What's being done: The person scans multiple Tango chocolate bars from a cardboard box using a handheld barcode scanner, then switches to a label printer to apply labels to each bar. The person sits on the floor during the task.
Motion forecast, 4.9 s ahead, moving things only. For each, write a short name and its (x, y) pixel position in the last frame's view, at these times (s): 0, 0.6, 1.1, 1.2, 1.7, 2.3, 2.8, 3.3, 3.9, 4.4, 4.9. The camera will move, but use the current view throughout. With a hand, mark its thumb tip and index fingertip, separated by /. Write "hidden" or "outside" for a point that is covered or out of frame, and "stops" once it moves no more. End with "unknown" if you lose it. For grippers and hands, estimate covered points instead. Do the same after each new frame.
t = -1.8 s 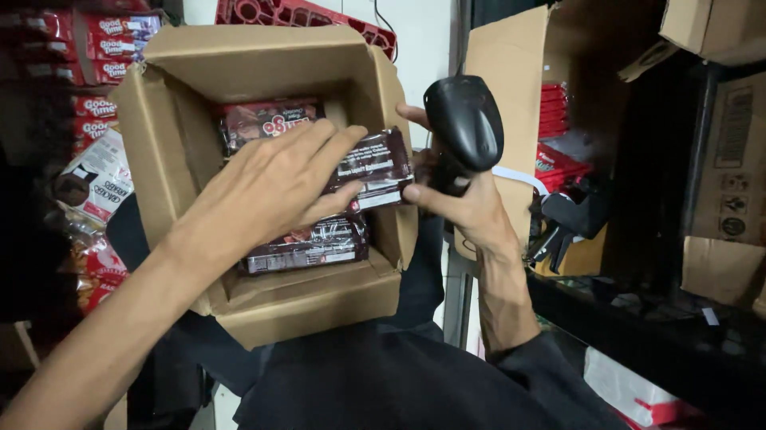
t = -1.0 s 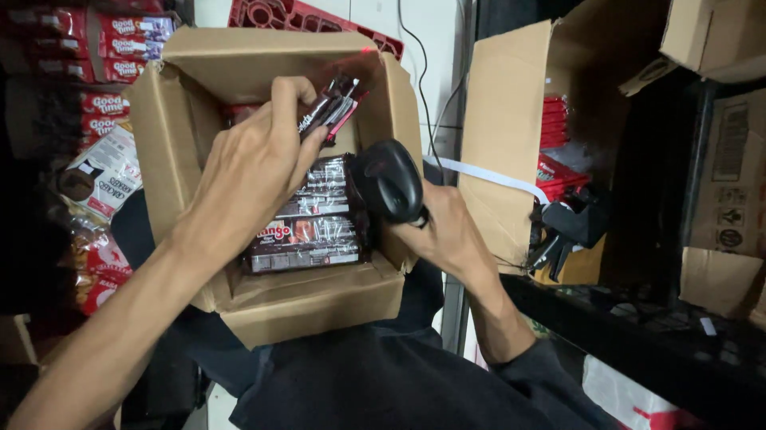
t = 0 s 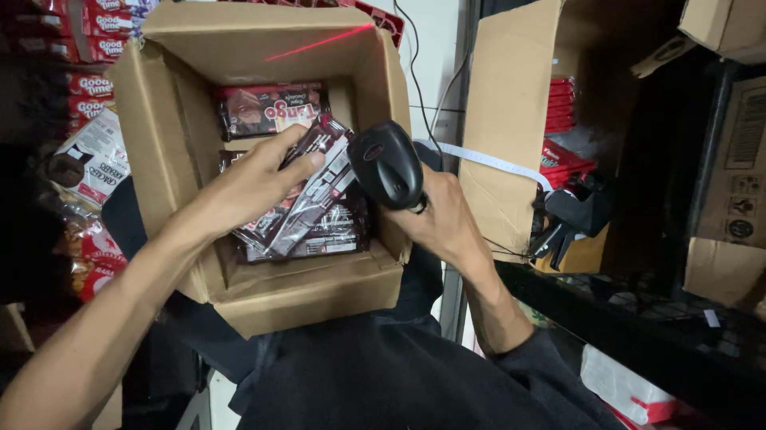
black barcode scanner: (388, 167) (392, 168) (386, 171) (388, 170) (388, 170) (387, 169) (438, 128) (493, 109) (454, 113) (453, 118) (461, 113)
dark brown Tango pack: (297, 191) (283, 166) (292, 181) (296, 183) (307, 180) stops
dark brown Tango pack: (272, 111) (272, 111) (272, 111) (272, 111) (267, 110) (266, 111) (328, 125) (357, 96) (343, 142) (343, 157) (346, 176)
left hand: (318, 161)/(304, 124) (336, 212)/(332, 199) (302, 169)/(321, 152) (308, 175)/(325, 153) (311, 118)/(312, 115) (308, 132)/(323, 89) (265, 80)/(282, 38) (275, 104)/(255, 26) (378, 160)/(391, 88) (373, 150)/(374, 91) (374, 165)/(383, 123)
right hand: (387, 208)/(393, 190) (385, 207)/(396, 192) (383, 216)/(396, 192) (385, 213)/(398, 195) (381, 212)/(395, 195) (381, 212)/(394, 191) (389, 173)/(406, 143) (429, 152)/(449, 118) (406, 163)/(427, 108) (405, 167)/(420, 112) (412, 152)/(427, 124)

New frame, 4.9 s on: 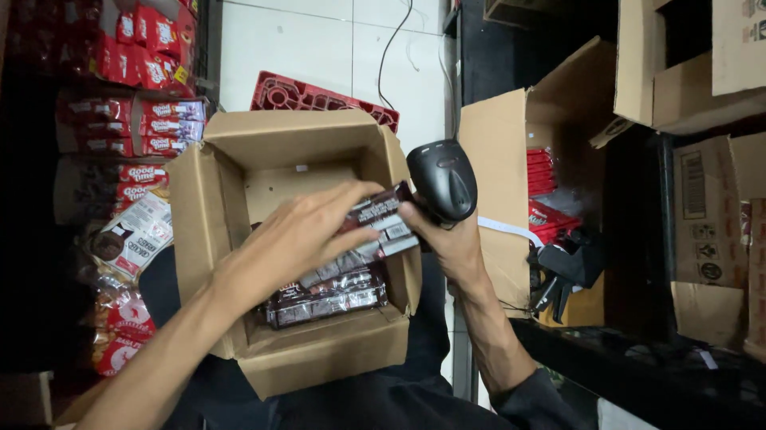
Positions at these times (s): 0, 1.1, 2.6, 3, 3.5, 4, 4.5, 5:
black barcode scanner: (443, 182) (395, 218) (404, 205) (387, 201) (373, 225) (550, 193) (591, 203) (526, 179)
dark brown Tango pack: (347, 236) (319, 167) (325, 187) (323, 251) (308, 255) (314, 251) (310, 239) (310, 239)
left hand: (371, 226)/(378, 192) (326, 176)/(315, 131) (324, 150)/(324, 134) (334, 220)/(344, 199) (323, 224)/(355, 192) (331, 250)/(342, 213) (189, 271)/(186, 257) unknown
right hand: (404, 214)/(415, 191) (388, 252)/(393, 229) (401, 244)/(411, 222) (377, 234)/(389, 174) (365, 249)/(363, 221) (521, 202)/(530, 208) (590, 191)/(579, 193) (530, 176)/(529, 184)

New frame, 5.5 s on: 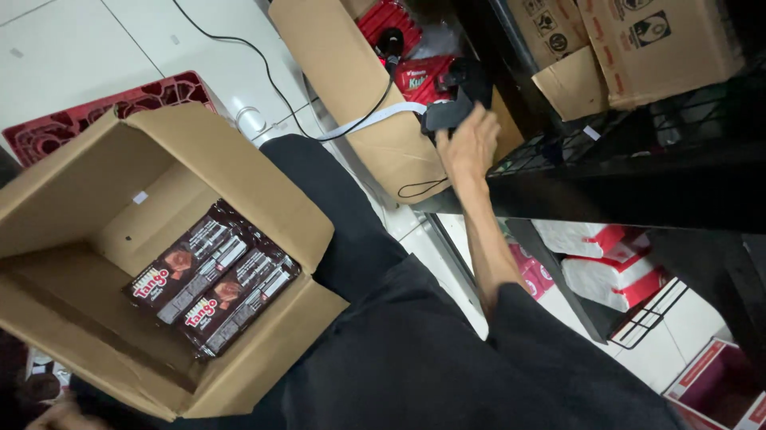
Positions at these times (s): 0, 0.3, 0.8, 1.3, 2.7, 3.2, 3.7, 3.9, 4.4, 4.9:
black price label gun: (457, 102) (460, 107) (371, 91) (21, 153) hidden (12, 232) outside outside outside outside
open cardboard box: (162, 257) (162, 257) (160, 254) (177, 275) (165, 265) (156, 262) (98, 252) stops
right hand: (441, 131)/(476, 105) (442, 140)/(476, 128) (396, 145)/(398, 125) (171, 201)/(184, 188) unknown

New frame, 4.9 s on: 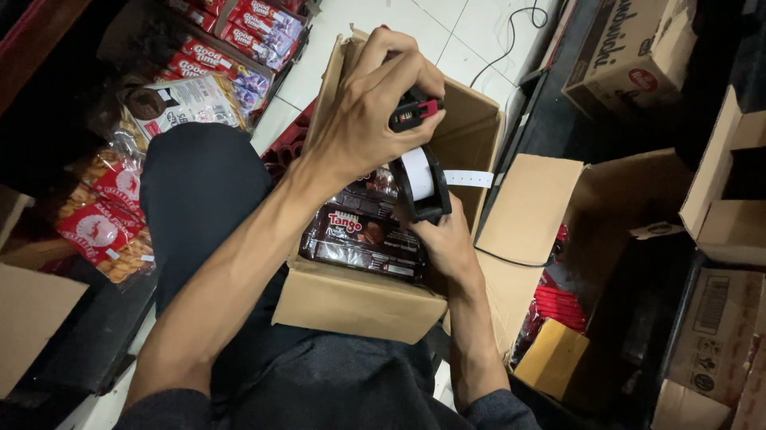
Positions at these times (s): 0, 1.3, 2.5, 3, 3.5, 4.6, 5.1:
black price label gun: (416, 146) (391, 130) hidden hidden (521, 152) (512, 200) (442, 216)
dark brown Tango pack: (372, 184) (372, 184) (372, 184) (372, 184) (385, 200) (378, 132) (353, 190)
left hand: (434, 111)/(430, 93) (409, 94)/(403, 85) (389, 127)/(383, 109) (355, 223)/(352, 191) (371, 204)/(389, 161) (317, 83)/(363, 103) (328, 126)/(372, 113)
right hand: (405, 220)/(405, 200) (395, 210)/(393, 183) unknown

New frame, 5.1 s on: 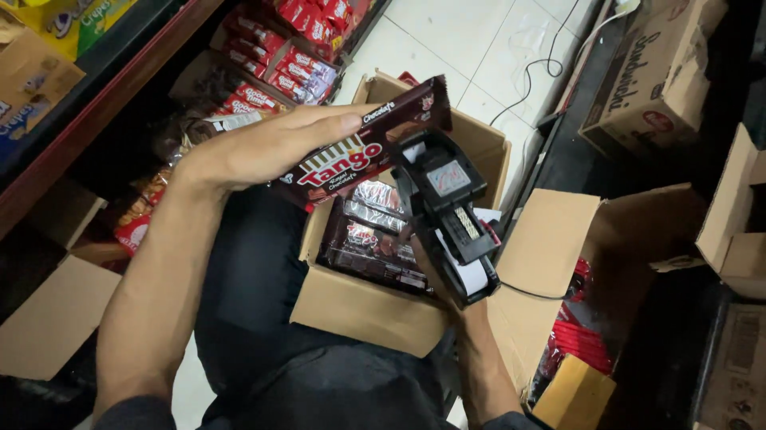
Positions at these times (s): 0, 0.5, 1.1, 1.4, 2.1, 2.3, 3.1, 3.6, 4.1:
black price label gun: (445, 215) (435, 208) (577, 235) (569, 235) (566, 232) (565, 229) (563, 232) (569, 227) (512, 195)
dark brown Tango pack: (383, 203) (383, 203) (383, 203) (383, 203) (383, 203) (383, 203) (392, 220) (403, 204) (420, 124)
dark brown Tango pack: (361, 143) (377, 131) (450, 165) (458, 175) (428, 183) (417, 182) stops
left hand: (351, 125)/(387, 121) (352, 118)/(390, 109) (402, 177)/(447, 149) (419, 183)/(439, 151) (409, 174)/(442, 176) (415, 176)/(445, 169) (399, 248)/(421, 204) (417, 221)/(421, 193) (426, 84)/(420, 126)
right hand: (416, 241)/(405, 244) (412, 230)/(427, 216) (487, 237)/(478, 217) (485, 239)/(459, 231) (483, 238)/(460, 231) (482, 236)/(461, 227) (488, 237)/(456, 229) (492, 236)/(461, 234) (458, 225)/(457, 217)

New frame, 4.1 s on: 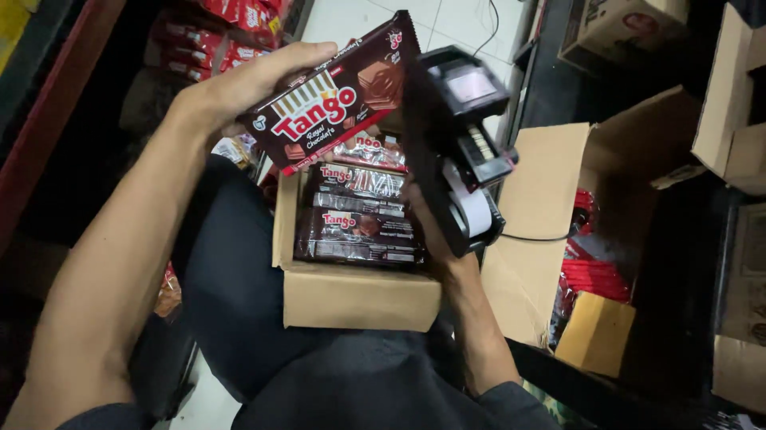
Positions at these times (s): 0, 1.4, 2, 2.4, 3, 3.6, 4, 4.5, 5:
black price label gun: (461, 146) (466, 157) (460, 153) (465, 149) (477, 156) (441, 156) (417, 164) (418, 163) (511, 153)
dark brown Tango pack: (333, 98) (378, 162) (387, 161) stops
dark brown Tango pack: (359, 185) (359, 185) (365, 197) (365, 197) (373, 187) (367, 105) (348, 123) (358, 112) (380, 152)
left hand: (324, 52)/(338, 99) (372, 152)/(381, 149) (375, 220)/(381, 185) (376, 208)/(377, 184) (364, 187)/(371, 159) (337, 40)/(400, 77) (356, 72)/(368, 78) (361, 52)/(375, 68) (366, 153)/(383, 123)
right hand: (414, 192)/(412, 183) (417, 191)/(415, 182) (411, 184)/(410, 175) (420, 188)/(407, 197) (422, 190)/(409, 193) (416, 194)/(419, 182) (411, 196)/(416, 180) (411, 200)/(419, 178) (445, 190)/(436, 167)

